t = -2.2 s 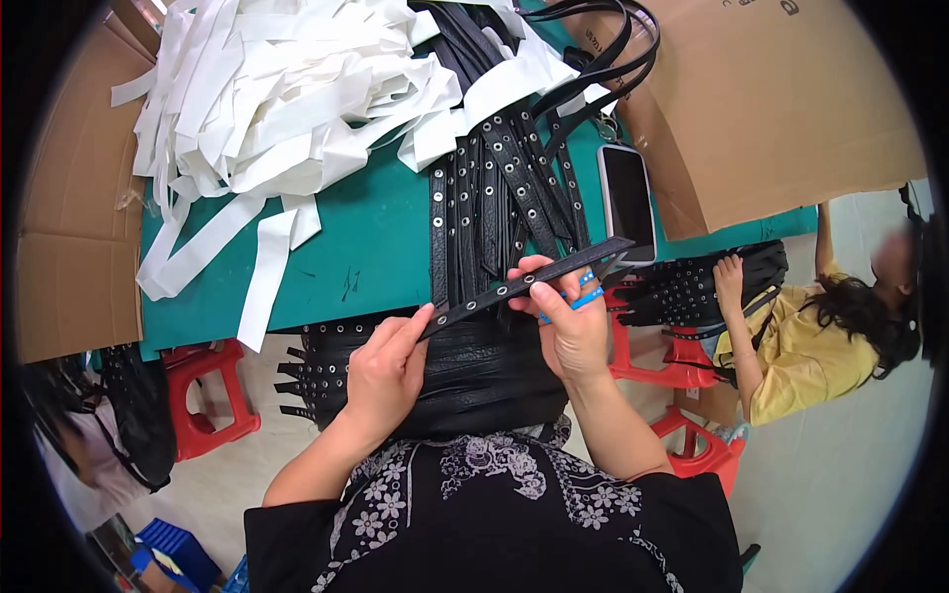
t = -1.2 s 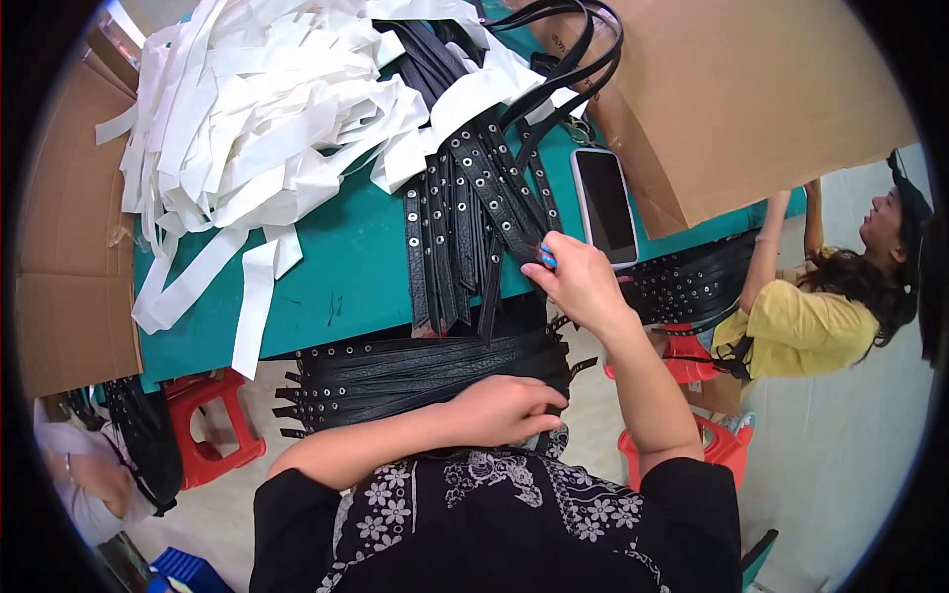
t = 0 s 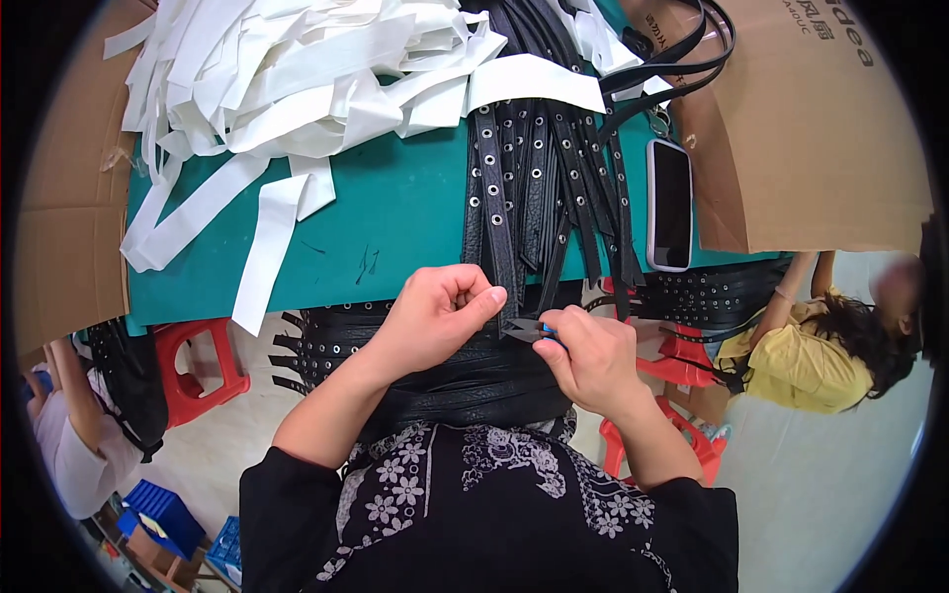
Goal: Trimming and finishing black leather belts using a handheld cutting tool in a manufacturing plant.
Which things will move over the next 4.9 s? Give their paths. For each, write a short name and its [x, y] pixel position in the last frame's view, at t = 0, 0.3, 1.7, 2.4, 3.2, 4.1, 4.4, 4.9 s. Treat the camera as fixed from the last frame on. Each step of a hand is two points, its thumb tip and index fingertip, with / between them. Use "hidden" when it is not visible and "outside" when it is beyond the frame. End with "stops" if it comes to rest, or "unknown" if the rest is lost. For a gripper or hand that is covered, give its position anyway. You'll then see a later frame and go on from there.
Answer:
blue-handled thread snips: [534, 331] [530, 332] [573, 310] [539, 314] [560, 309] [553, 307] [548, 302] [558, 293]
black leather belt with eyelets: [492, 190] [494, 193] [503, 197] [497, 211] stops
left hand: [499, 295]/[481, 316] [500, 290]/[482, 317] [510, 270]/[503, 277] [500, 283]/[488, 290] [500, 280]/[488, 287] [501, 272]/[492, 282] stops
right hand: [537, 344]/[550, 325] [532, 345]/[550, 324] [562, 323]/[544, 322] [542, 327]/[555, 303] [552, 324]/[567, 301] [546, 320]/[563, 299] [548, 314]/[561, 293] [552, 308]/[565, 289]

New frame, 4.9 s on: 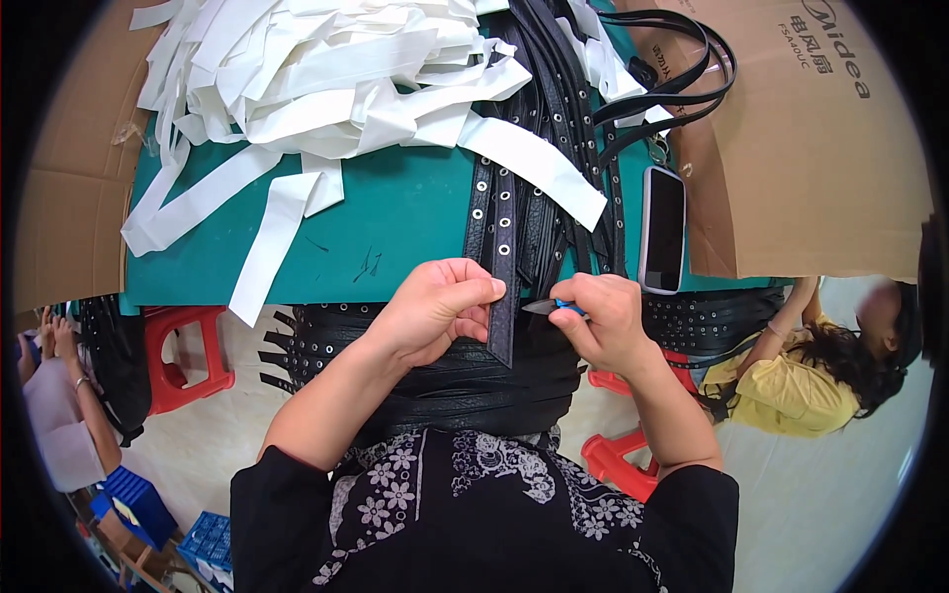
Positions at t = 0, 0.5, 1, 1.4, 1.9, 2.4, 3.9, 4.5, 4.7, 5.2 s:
blue-handled thread snips: [552, 305] [567, 297] [572, 310] [552, 307] [530, 228] [625, 154] [648, 309] [737, 170] [679, 304] [665, 385]
black leather belt with eyelets: [504, 222] [503, 220] [505, 227] [497, 227] [472, 215] [530, 188] [525, 336] [519, 328] [505, 334] [535, 432]
long white strip: [534, 159] [534, 159] [534, 159] [534, 159] [534, 159] [534, 159] [594, 221] [584, 183] [591, 223] [557, 267]
left hand: [496, 279]/[489, 290] [500, 291]/[496, 299] [470, 263]/[486, 267] [486, 268]/[487, 244] [436, 258]/[480, 268] [292, 415]/[306, 438] [511, 346]/[530, 322] [513, 333]/[527, 308] [518, 341]/[527, 320] [535, 447]/[536, 437]
right hand: [545, 319]/[558, 303] [543, 331]/[562, 311] [523, 334]/[556, 319] [509, 318]/[539, 314] [479, 232]/[510, 227] [610, 124]/[628, 131] [612, 293]/[636, 301] [711, 169]/[728, 187] [638, 322]/[669, 295] [634, 392]/[643, 377]

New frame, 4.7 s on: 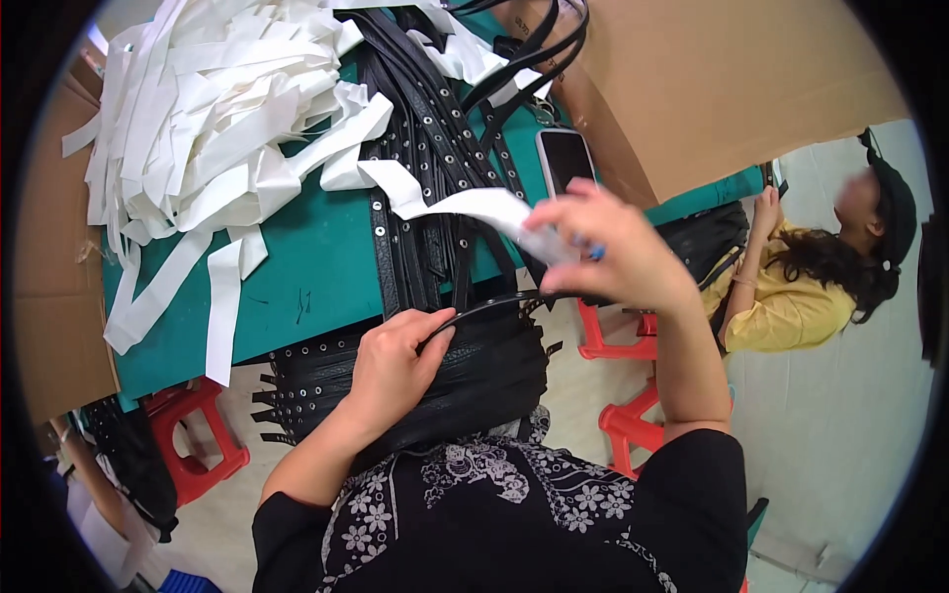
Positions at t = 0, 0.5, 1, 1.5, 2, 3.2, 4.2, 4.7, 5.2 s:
blue-handled thread snips: [589, 249] [625, 335] [421, 109] [507, 162] [572, 210] [463, 270] [450, 324] [457, 318] [472, 287]
black leather belt with eyelets: [433, 331] [510, 417] [442, 397] hidden hidden hidden hidden hidden hidden
long white strip: [467, 203] [476, 255] [447, 187] [365, 17] stops
left hand: [448, 333]/[450, 312] [513, 432]/[513, 422] [508, 429]/[529, 388] [511, 419]/[524, 387] [405, 311]/[386, 306] [403, 342]/[422, 332] [428, 356]/[409, 349] [430, 355]/[411, 349] [429, 362]/[408, 339]
right hand: [553, 280]/[574, 243] [594, 351]/[599, 334] [395, 141]/[409, 115] outside [525, 214]/[553, 227] [415, 294]/[453, 287] [444, 342]/[454, 319] [450, 327]/[466, 305] [432, 313]/[456, 299]

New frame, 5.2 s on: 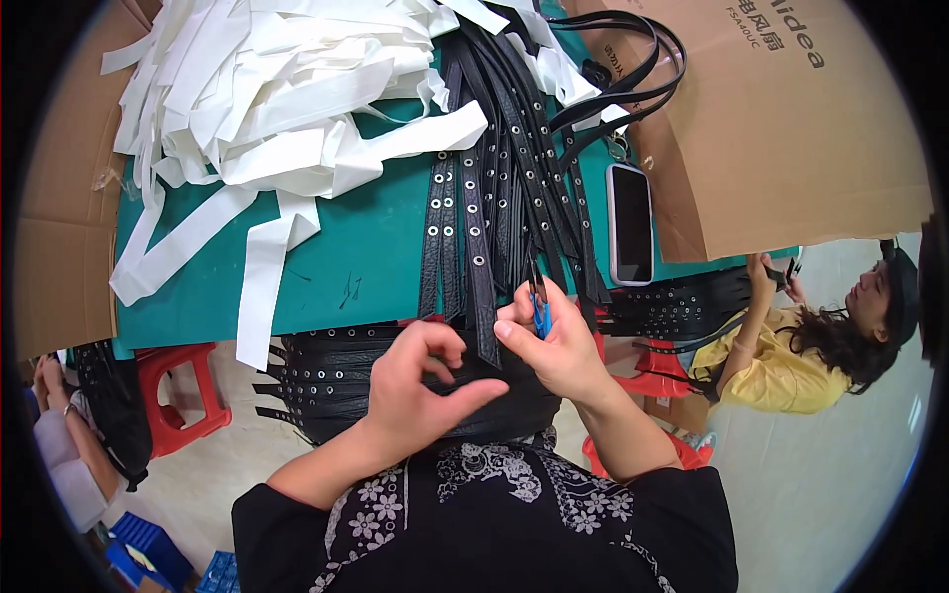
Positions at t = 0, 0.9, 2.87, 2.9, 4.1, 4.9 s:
blue-handled thread snips: [540, 308] [520, 310] [536, 286] [527, 292] hidden [527, 279]
left hand: [485, 374]/[471, 349] [475, 358]/[475, 320] [481, 344]/[495, 324] [480, 342]/[495, 322] [486, 331]/[505, 328] [483, 344]/[501, 349]
right hand: [497, 327]/[521, 317] [517, 323]/[530, 300] [525, 292]/[534, 277] [527, 291]/[534, 276] unknown

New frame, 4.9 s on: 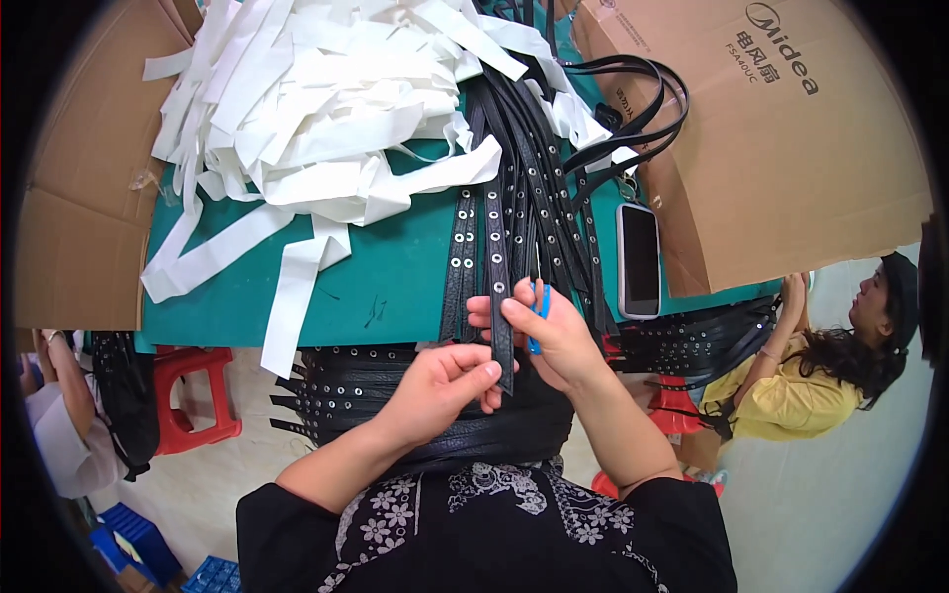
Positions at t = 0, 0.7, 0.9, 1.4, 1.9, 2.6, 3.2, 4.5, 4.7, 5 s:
blue-handled thread snips: [538, 308] [546, 312] [527, 281] [551, 187] [554, 326] [629, 341] [718, 422] [524, 341] [516, 335] [496, 322]
black leather belt with eyelets: [497, 255] [482, 245] [472, 244] [475, 258] [506, 318] [448, 374] [538, 442] hidden hidden hidden
left hand: [496, 365]/[512, 371] [458, 290]/[480, 286] [449, 295]/[474, 293] [303, 510]/[309, 508] [469, 372]/[473, 340] [430, 382]/[439, 365] [543, 456]/[555, 431] [453, 352]/[459, 344] stops
right hand: [511, 302]/[530, 301] [510, 312]/[521, 320] [499, 274]/[505, 281] [531, 167]/[539, 168] [509, 326]/[540, 326] [618, 328]/[631, 321] [700, 411]/[708, 393] [506, 365]/[526, 332] [511, 359]/[525, 320] [498, 344]/[505, 301]

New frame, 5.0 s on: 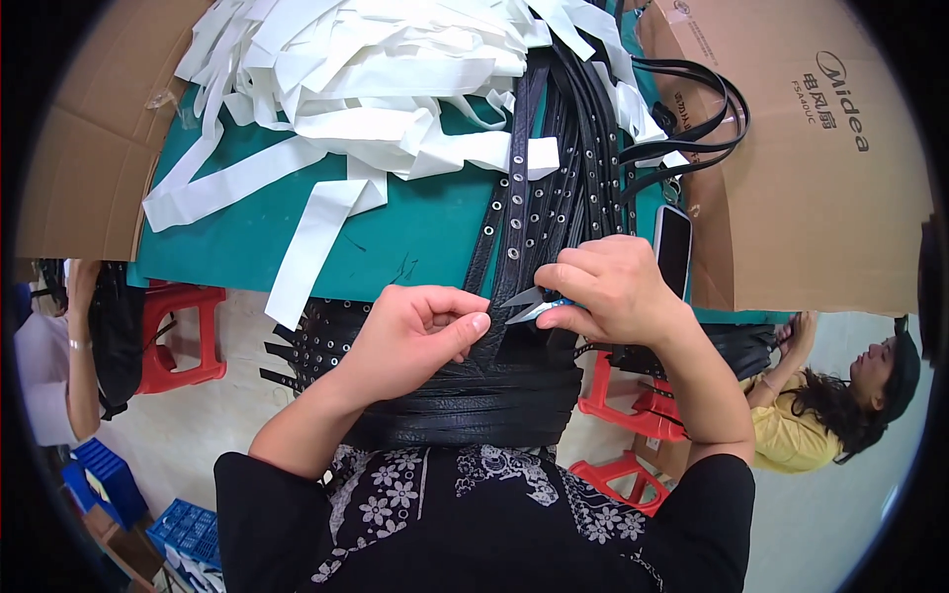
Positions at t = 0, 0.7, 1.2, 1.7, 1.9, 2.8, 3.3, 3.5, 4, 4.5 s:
blue-handled thread snips: [540, 302] [527, 303] [546, 285] [524, 302] [539, 295] [529, 344] [533, 345] [584, 321] [564, 253] [579, 254]
black leather belt with eyelets: [517, 199] [519, 205] [518, 209] [518, 214] [517, 213] [520, 235] [520, 234] [523, 228] [534, 211] [540, 204]
left hand: [482, 323]/[489, 314] [476, 314]/[489, 314] [472, 312]/[483, 313] [479, 307]/[489, 310] [481, 307]/[492, 306] [493, 317]/[495, 308] [494, 311]/[497, 307] [496, 312]/[503, 312] [479, 361]/[508, 353] [527, 381]/[523, 377]
right hand: [538, 327]/[552, 282] [534, 323]/[544, 285] [545, 305]/[562, 269] [532, 315]/[552, 289] [537, 326]/[554, 286] [527, 362]/[546, 330] [529, 357]/[550, 333] [566, 334]/[579, 304] [511, 260]/[549, 266] [543, 253]/[564, 255]

